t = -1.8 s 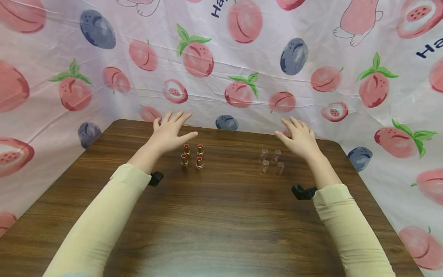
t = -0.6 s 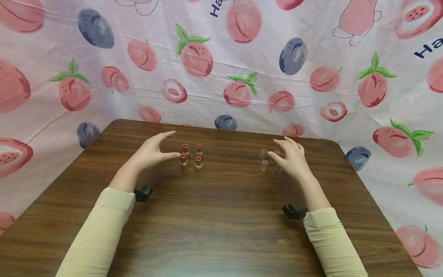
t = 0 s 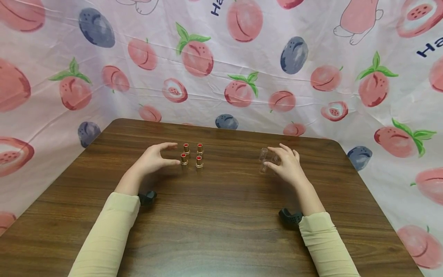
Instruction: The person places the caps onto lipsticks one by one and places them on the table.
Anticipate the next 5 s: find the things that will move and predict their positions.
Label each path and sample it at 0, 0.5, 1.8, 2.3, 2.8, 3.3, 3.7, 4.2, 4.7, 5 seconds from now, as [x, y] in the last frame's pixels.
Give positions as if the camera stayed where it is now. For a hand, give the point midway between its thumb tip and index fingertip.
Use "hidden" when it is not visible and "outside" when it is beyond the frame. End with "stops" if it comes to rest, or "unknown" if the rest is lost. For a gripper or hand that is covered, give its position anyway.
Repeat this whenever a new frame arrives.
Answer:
clear plastic lipstick cap: [264, 165] [264, 165] [264, 165] [264, 165] [264, 165] [264, 165] [265, 164] [265, 161] [266, 158] [268, 156]
left hand: [172, 153] [173, 157] [176, 160] [178, 161] [177, 163] [176, 164] [177, 164] [177, 162] [175, 160] [175, 158]

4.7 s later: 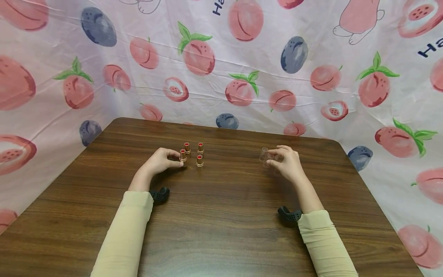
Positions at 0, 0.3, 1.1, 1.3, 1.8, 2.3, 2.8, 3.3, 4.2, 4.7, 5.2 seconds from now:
gold tube of red lipstick: [183, 157] [183, 155] [188, 148] [190, 148] [199, 146] [209, 150] [220, 157] [228, 163] [236, 168] stops
clear plastic lipstick cap: [268, 159] [269, 157] [271, 152] [272, 151] [272, 146] [270, 144] [265, 143] [257, 144] [246, 150] [244, 153] [241, 155]
left hand: [176, 161] [176, 159] [180, 154] [182, 153] [191, 153] [200, 156] [211, 162] [218, 169] [227, 174] stops
right hand: [260, 156] [260, 154] [263, 149] [263, 147] [265, 142] [264, 140] [259, 140] [251, 139] [240, 146] [237, 149] [234, 152]

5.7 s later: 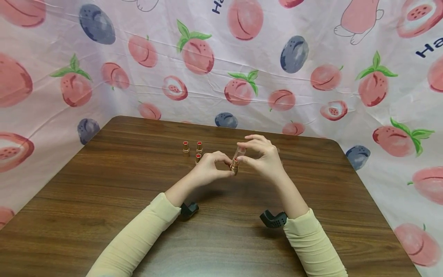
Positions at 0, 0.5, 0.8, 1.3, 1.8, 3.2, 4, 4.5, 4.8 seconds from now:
gold tube of red lipstick: [235, 166] [234, 166] [234, 166] [234, 166] [232, 167] [237, 167] [246, 162] [252, 157] [258, 155]
clear plastic lipstick cap: [238, 155] [237, 156] [237, 156] [237, 157] [235, 158] [241, 159] [249, 154] [256, 149] [262, 147]
left hand: [226, 170] [226, 169] [226, 169] [226, 169] [224, 170] [226, 170] [211, 154] [196, 141] [190, 139]
right hand: [230, 152] [229, 153] [229, 154] [228, 155] [225, 158] [231, 158] [241, 151] [249, 147] [254, 145]

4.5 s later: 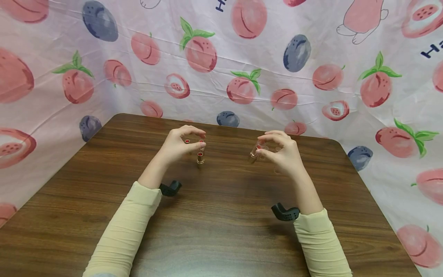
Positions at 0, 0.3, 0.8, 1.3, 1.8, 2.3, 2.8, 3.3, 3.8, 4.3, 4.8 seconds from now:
gold tube of red lipstick: [253, 155] [259, 154] [264, 153] [265, 154] [265, 157] [265, 158] [264, 161] stops
clear plastic lipstick cap: [258, 148] [263, 146] [268, 146] [269, 147] [269, 149] [269, 151] [268, 153] [267, 156] stops
left hand: [198, 139] [192, 136] [183, 132] [177, 133] [177, 137] [177, 140] [180, 143] [181, 146] stops
right hand: [250, 146] [256, 144] [259, 144] [261, 145] [262, 148] [262, 150] [260, 153] [259, 156] stops

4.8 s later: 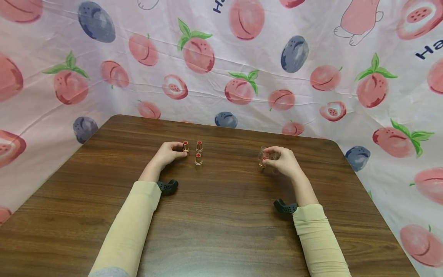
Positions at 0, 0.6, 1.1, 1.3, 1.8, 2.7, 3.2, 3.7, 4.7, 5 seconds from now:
gold tube of red lipstick: [186, 148] [185, 146] [183, 145] [182, 143] [184, 143] [193, 139] [202, 142] [206, 145] [209, 146] [210, 147]
left hand: [179, 150] [179, 149] [177, 147] [177, 147] [179, 146] [187, 143] [195, 146] [200, 149] [202, 150] [203, 152]
right hand: [255, 156] [258, 154] [262, 153] [264, 153] [269, 157] [272, 164] [270, 165] [269, 166] [272, 161] [272, 160]

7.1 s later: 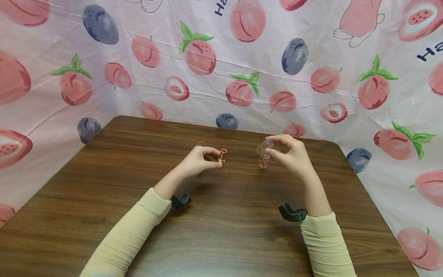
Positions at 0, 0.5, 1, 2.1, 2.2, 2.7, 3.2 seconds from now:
gold tube of red lipstick: [222, 157] [224, 159] [227, 162] [230, 164] stops
clear plastic lipstick cap: [264, 147] [257, 142] [248, 144] [238, 150] [237, 151] [236, 153] [234, 155]
left hand: [215, 163] [217, 164] [220, 166] [224, 168] stops
right hand: [259, 145] [250, 140] [242, 143] [231, 151] [231, 151] [228, 152] [227, 155]

